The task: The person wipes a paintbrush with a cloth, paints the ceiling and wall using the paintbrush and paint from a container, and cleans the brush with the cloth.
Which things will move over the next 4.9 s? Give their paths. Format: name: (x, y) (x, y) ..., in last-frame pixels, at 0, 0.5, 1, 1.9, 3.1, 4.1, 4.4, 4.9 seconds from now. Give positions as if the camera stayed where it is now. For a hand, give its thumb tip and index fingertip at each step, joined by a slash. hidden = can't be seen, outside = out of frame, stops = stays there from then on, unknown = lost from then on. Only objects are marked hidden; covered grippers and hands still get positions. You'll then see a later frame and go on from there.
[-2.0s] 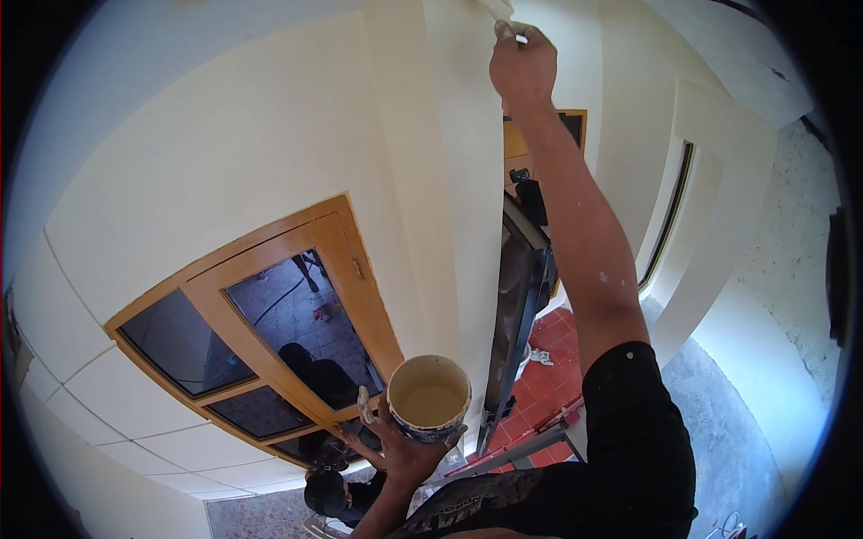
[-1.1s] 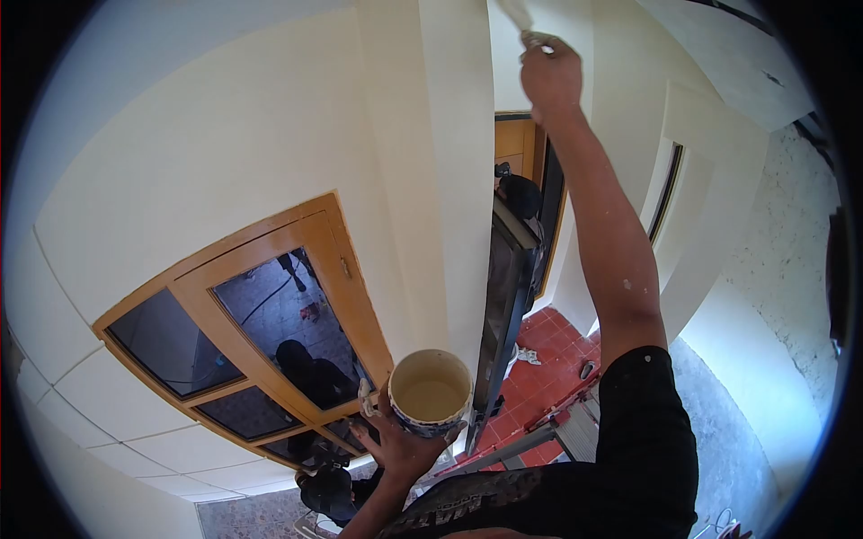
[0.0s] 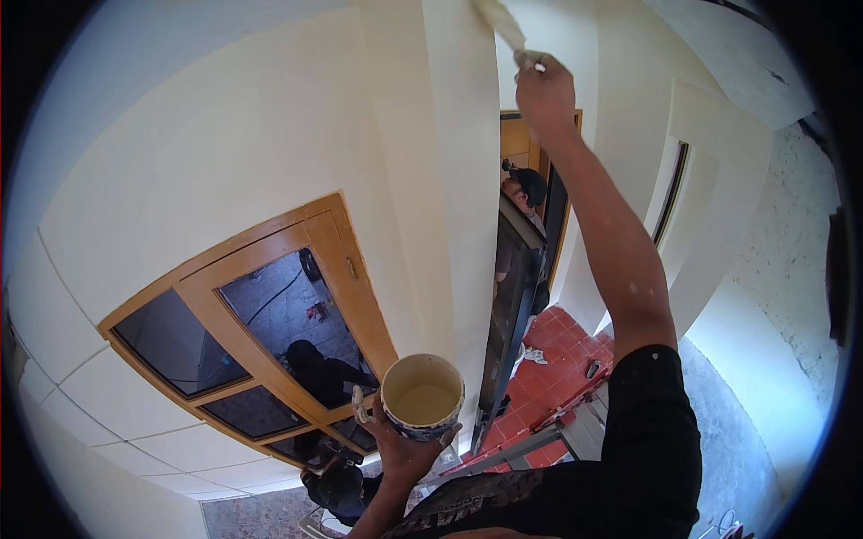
wide paintbrush with red-tipped handle: (510, 32) (489, 70) (494, 68) (504, 65) (491, 74) (487, 150) (514, 64) (504, 128)
small tub of cream paint: (422, 396) (429, 395) (448, 386) (445, 387) (446, 384) (447, 380) (456, 377) (447, 381)
left hand: (458, 429)/(375, 392) (461, 426)/(383, 388) (476, 420)/(398, 377) (476, 421)/(398, 377) (474, 417)/(400, 376) (481, 412)/(402, 367) (485, 413)/(410, 367) (477, 419)/(400, 372)
right hand: (528, 52)/(522, 52) (517, 89)/(529, 87) (523, 19)/(531, 34) (529, 90)/(534, 74) (517, 111)/(520, 94) (510, 177)/(513, 162) (542, 84)/(553, 83) (530, 133)/(535, 122)

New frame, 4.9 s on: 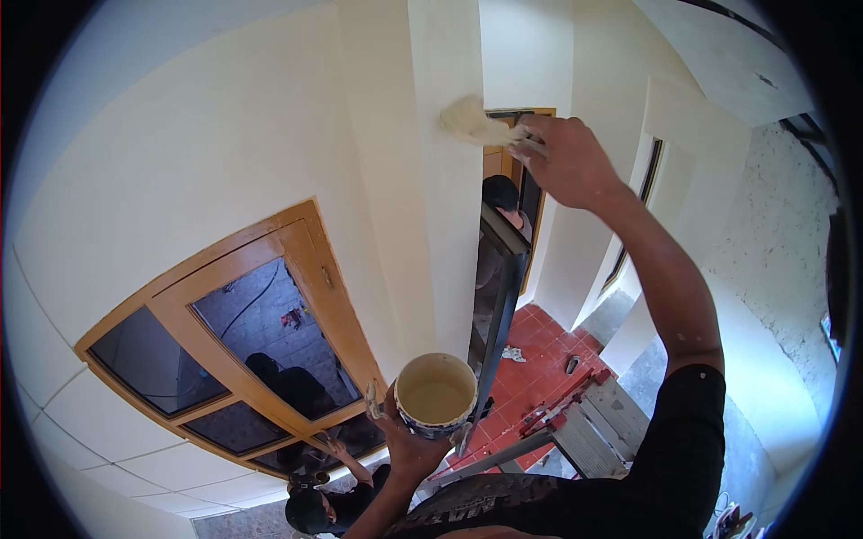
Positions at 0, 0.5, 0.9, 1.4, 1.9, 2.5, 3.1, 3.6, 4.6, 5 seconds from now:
wide paintbrush with red-tipped handle: (491, 131) (491, 72) outside (478, 1) (469, 80) (473, 128) outside outside outside outside
small tub of cream paint: (436, 395) (439, 400) (444, 395) (444, 394) (446, 399) (438, 404) (371, 433) (366, 432) (388, 438) (387, 446)
left hand: (469, 431)/(386, 388) (475, 433)/(394, 391) (476, 428)/(396, 388) (476, 427)/(395, 382) (473, 431)/(394, 386) (468, 435)/(398, 394) (415, 453)/(334, 440) (409, 451)/(316, 445) (431, 459)/(330, 447) (431, 465)/(337, 454)
right hand: (519, 136)/(524, 124) (522, 95)/(531, 91) (517, 14)/(529, 14) (512, 26)/(521, 25) (501, 100)/(510, 95) (496, 154)/(497, 151) (224, 18)/(233, 19) outside outside outside

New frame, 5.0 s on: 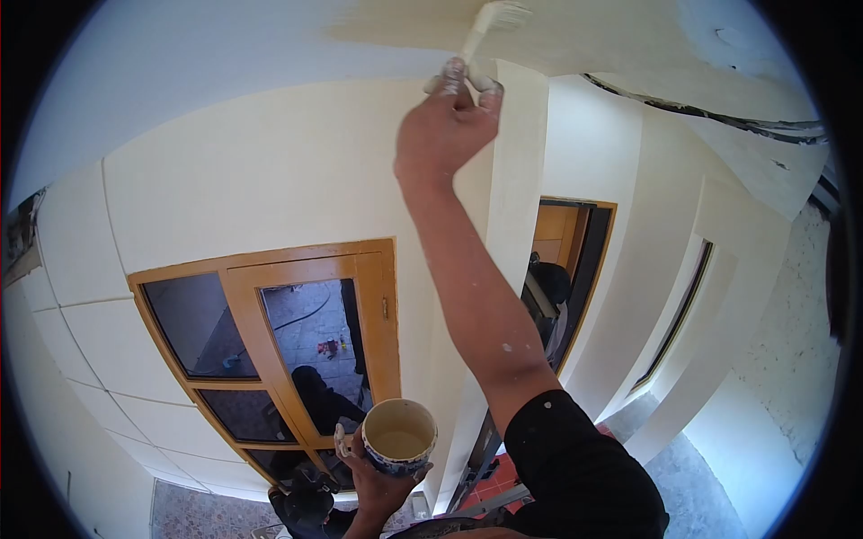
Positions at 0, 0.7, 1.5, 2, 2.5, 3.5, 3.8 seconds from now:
wide paintbrush with red-tipped handle: (475, 38) (560, 73) (519, 56) (435, 76) (509, 265) (683, 492) (695, 463)
small tub of cream paint: (399, 437) (420, 432) (420, 427) (416, 429) (481, 443) (611, 485) (621, 460)
left hand: (429, 467)/(356, 429) (447, 462)/(372, 422) (451, 460)/(382, 419) (441, 460)/(382, 419) (491, 479)/(456, 416) (596, 512)/(601, 449) (613, 488)/(619, 433)
right hand: (456, 63)/(457, 68) (536, 98)/(533, 99) (516, 91)/(513, 89) (438, 113)/(431, 107) (525, 295)/(529, 282) (669, 525)/(678, 519) (694, 489)/(688, 484)

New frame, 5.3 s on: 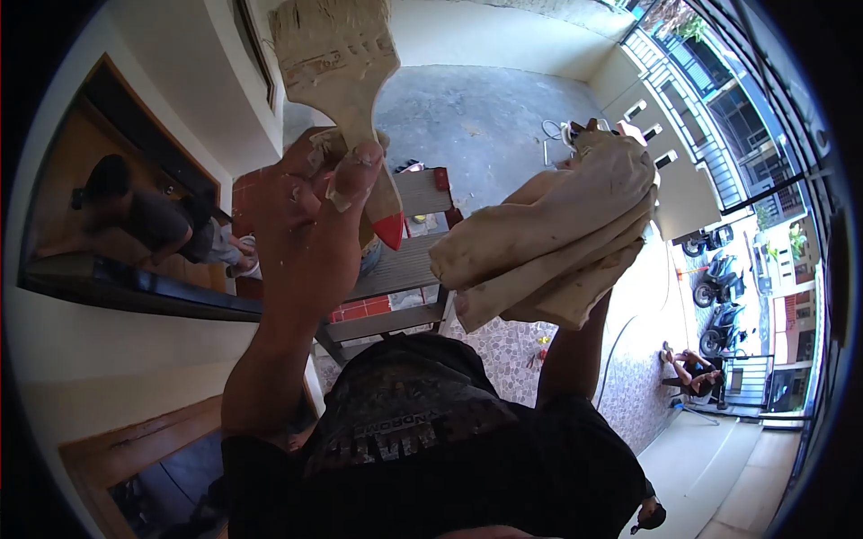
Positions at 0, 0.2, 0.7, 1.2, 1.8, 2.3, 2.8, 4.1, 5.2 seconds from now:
wide paintbrush with red-tipped handle: (345, 94) (403, 111) (450, 129) (471, 140) (463, 154) (486, 170) (477, 179) (500, 165) (540, 184)
paint-stained beige cloth: (553, 236) (561, 243) (559, 231) (545, 215) (508, 267) (570, 234) (565, 217) (516, 221) (520, 216)
left hand: (363, 151)/(371, 140) (422, 174)/(422, 159) (472, 193)/(465, 180) (479, 199)/(472, 178) (473, 202)/(468, 201) (492, 222)/(489, 210) (483, 231)/(480, 216) (476, 242)/(486, 214) (472, 210)/(460, 185)
right hand: (627, 212)/(621, 185) (600, 214)/(587, 187) (622, 199)/(604, 186) (590, 191)/(574, 173) (541, 244)/(522, 235) (572, 227)/(597, 206) (582, 218)/(593, 192) (483, 193)/(483, 178) (525, 184)/(539, 157)

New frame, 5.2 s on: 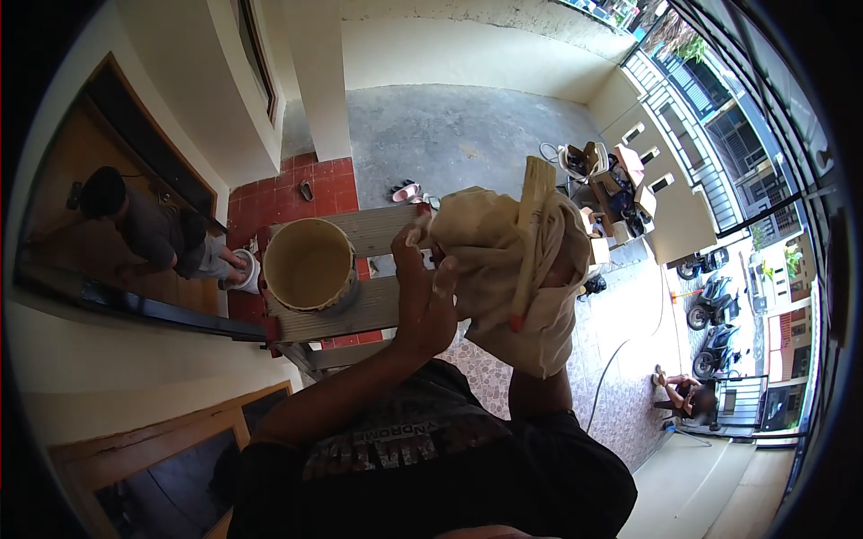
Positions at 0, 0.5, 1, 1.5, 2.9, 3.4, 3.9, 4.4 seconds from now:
wide paintbrush with red-tipped handle: (530, 236) (526, 201) (499, 195) (509, 191) (500, 191) (522, 200) (504, 199) (507, 198)
paint-stained beige cloth: (506, 276) (513, 273) (496, 268) (491, 247) (492, 273) (505, 264) (499, 256) (507, 253)
left hand: (458, 262)/(447, 233) (473, 246)/(480, 222) (457, 232)/(460, 217) (474, 246)/(465, 207) (463, 250)/(453, 225) (454, 235)/(467, 238) (474, 253)/(460, 230) (491, 231)/(491, 229)
right hand: (514, 237)/(531, 206) (514, 226)/(520, 208) (471, 241)/(510, 202) (428, 217)/(444, 189) (475, 271)/(482, 257) (502, 252)/(517, 234) (500, 227)/(526, 207) (497, 230)/(528, 203)

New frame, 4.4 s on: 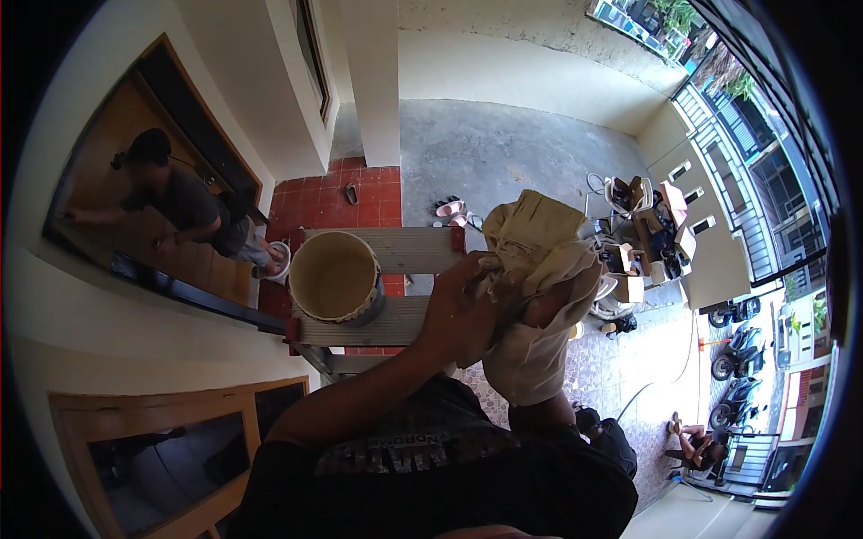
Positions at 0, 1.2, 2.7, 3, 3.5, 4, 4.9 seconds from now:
wide paintbrush with red-tipped handle: (535, 243) (459, 149) (272, 184) (225, 209) (109, 269) (129, 248) (153, 329)
small tub of cream paint: (336, 278) (336, 278) (336, 278) (356, 268) (259, 335) (219, 403) (226, 467)
paint-stained beige cloth: (529, 299) (490, 272) (194, 443) stops
left hand: (514, 275)/(516, 272) (428, 210)/(449, 160) (354, 335)/(242, 281) (398, 305)/(313, 254) (311, 352)/(232, 331) (263, 397)/(203, 404) (257, 448)/(220, 471)
right hand: (519, 275)/(557, 251) (468, 279)/(459, 253) (332, 171)/(356, 141) (282, 142)/(271, 127) (137, 220)/(122, 222) (183, 237)/(159, 236) (173, 333)/(167, 321)

